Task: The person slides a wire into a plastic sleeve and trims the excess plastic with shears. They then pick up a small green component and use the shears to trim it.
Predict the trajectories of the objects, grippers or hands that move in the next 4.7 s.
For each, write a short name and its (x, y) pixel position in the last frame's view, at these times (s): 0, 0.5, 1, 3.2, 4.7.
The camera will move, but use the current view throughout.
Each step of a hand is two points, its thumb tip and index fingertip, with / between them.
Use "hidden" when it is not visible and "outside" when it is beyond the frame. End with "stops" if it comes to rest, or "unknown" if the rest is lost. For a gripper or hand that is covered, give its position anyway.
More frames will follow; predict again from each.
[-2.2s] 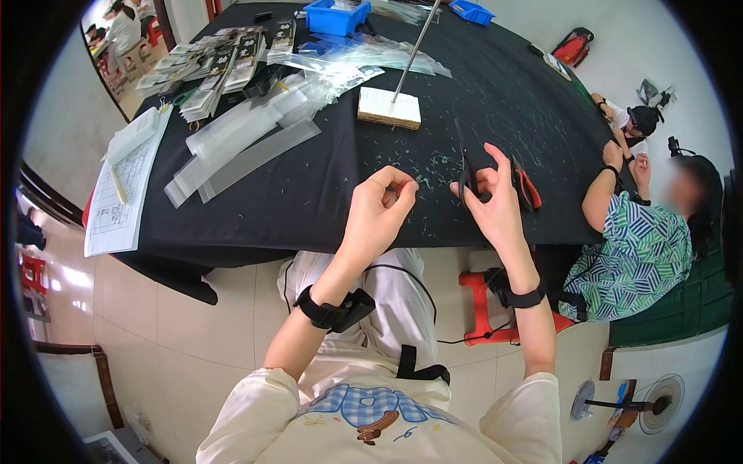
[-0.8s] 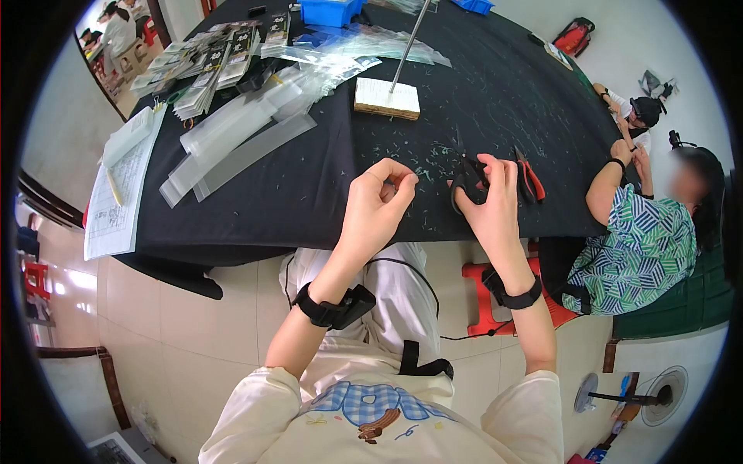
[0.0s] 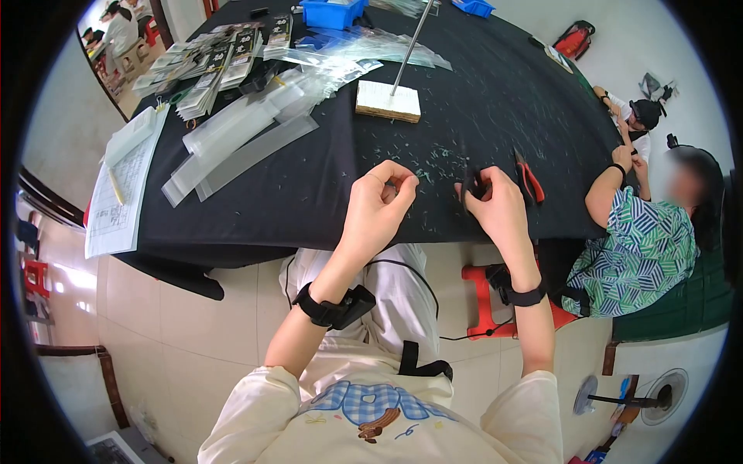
black shears: (470, 176) (464, 170) (465, 174) (483, 175) (430, 194)
right hand: (460, 191)/(481, 179) (467, 193)/(485, 164) (467, 190)/(483, 168) (472, 181)/(498, 158) (416, 221)/(446, 176)

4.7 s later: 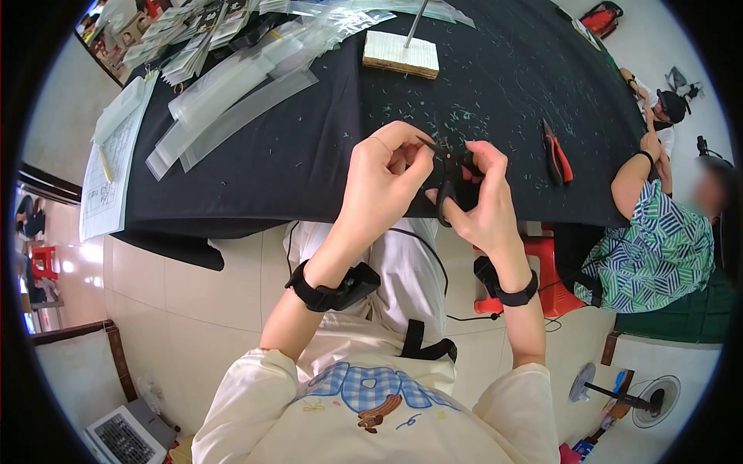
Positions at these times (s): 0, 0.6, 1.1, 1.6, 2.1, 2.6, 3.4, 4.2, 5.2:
right hand: (431, 195)/(469, 143) (435, 193)/(471, 146) (439, 192)/(471, 148) (440, 192)/(468, 150) (442, 191)/(467, 151) (439, 192)/(470, 142) (446, 194)/(468, 155) (449, 193)/(472, 160) (460, 198)/(477, 161)

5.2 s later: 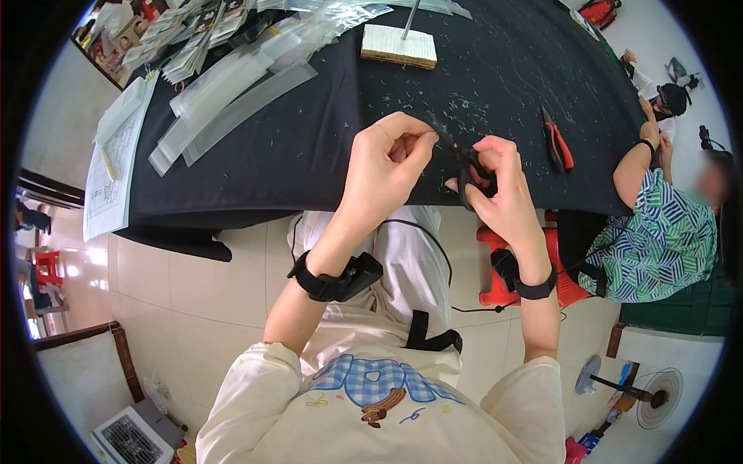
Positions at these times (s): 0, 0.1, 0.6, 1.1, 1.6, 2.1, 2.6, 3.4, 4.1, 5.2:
right hand: (461, 185)/(477, 148) (456, 184)/(477, 144) (445, 185)/(477, 138) (450, 185)/(474, 138) (452, 185)/(473, 146) (448, 184)/(470, 141) (461, 183)/(479, 150) (444, 185)/(474, 142) (449, 184)/(472, 148) (455, 175)/(477, 145)

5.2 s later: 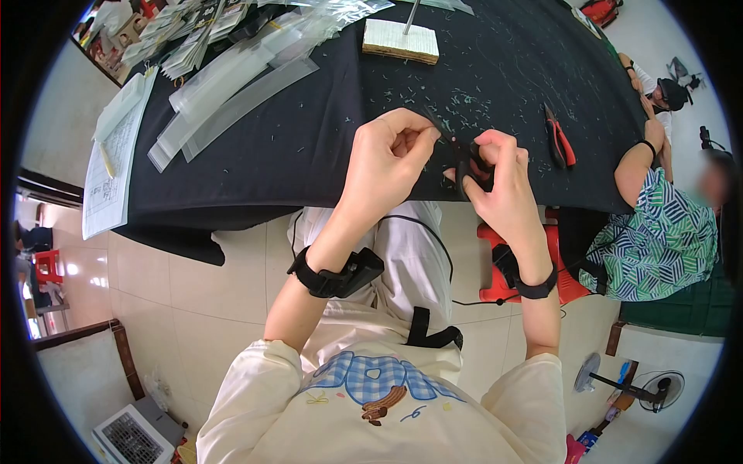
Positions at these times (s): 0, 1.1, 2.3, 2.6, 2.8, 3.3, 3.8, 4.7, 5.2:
black shears: (460, 150) (462, 151) (459, 153) (460, 152) (474, 150) (465, 153) (466, 156) (469, 160) (491, 159)
right hand: (458, 171)/(480, 141) (450, 183)/(482, 136) (464, 182)/(479, 153) (463, 181)/(480, 151) (460, 172)/(489, 142) (453, 184)/(486, 143) (467, 185)/(484, 151) (476, 184)/(485, 157) (479, 177)/(499, 149)

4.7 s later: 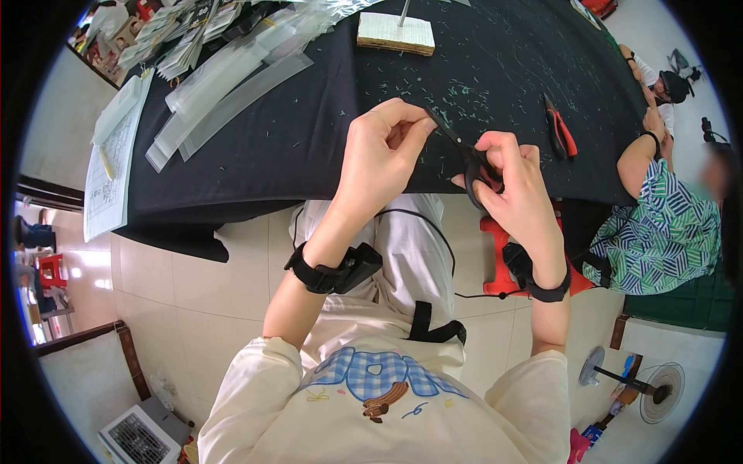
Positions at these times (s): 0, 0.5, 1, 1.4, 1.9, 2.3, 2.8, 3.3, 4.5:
black shears: (467, 151) (489, 149) (462, 143) (457, 144) (456, 145) (460, 145) (463, 148) (465, 150) (457, 147)
right hand: (475, 176)/(482, 148) (478, 168)/(498, 139) (446, 176)/(481, 133) (445, 178)/(473, 137) (457, 175)/(472, 142) (457, 176)/(472, 145) (467, 179)/(475, 145) (472, 178)/(476, 145) (446, 178)/(476, 141)

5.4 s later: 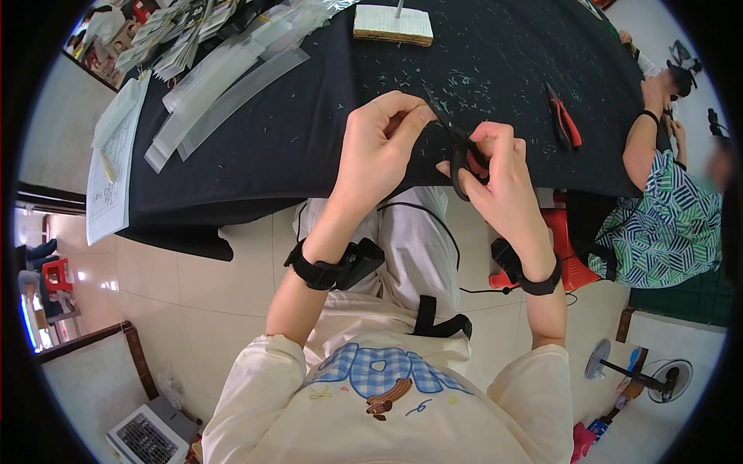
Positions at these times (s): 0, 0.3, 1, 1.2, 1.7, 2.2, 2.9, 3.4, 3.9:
black shears: (456, 137) (467, 138) (457, 136) (456, 137) (456, 139) (456, 140) (463, 144) (503, 113) (488, 101)
right hand: (460, 168)/(476, 138) (466, 165)/(484, 135) (443, 169)/(478, 130) (446, 171)/(476, 136) (447, 170)/(475, 137) (452, 169)/(473, 140) (464, 166)/(480, 139) (465, 132)/(494, 101) (452, 119)/(477, 89)

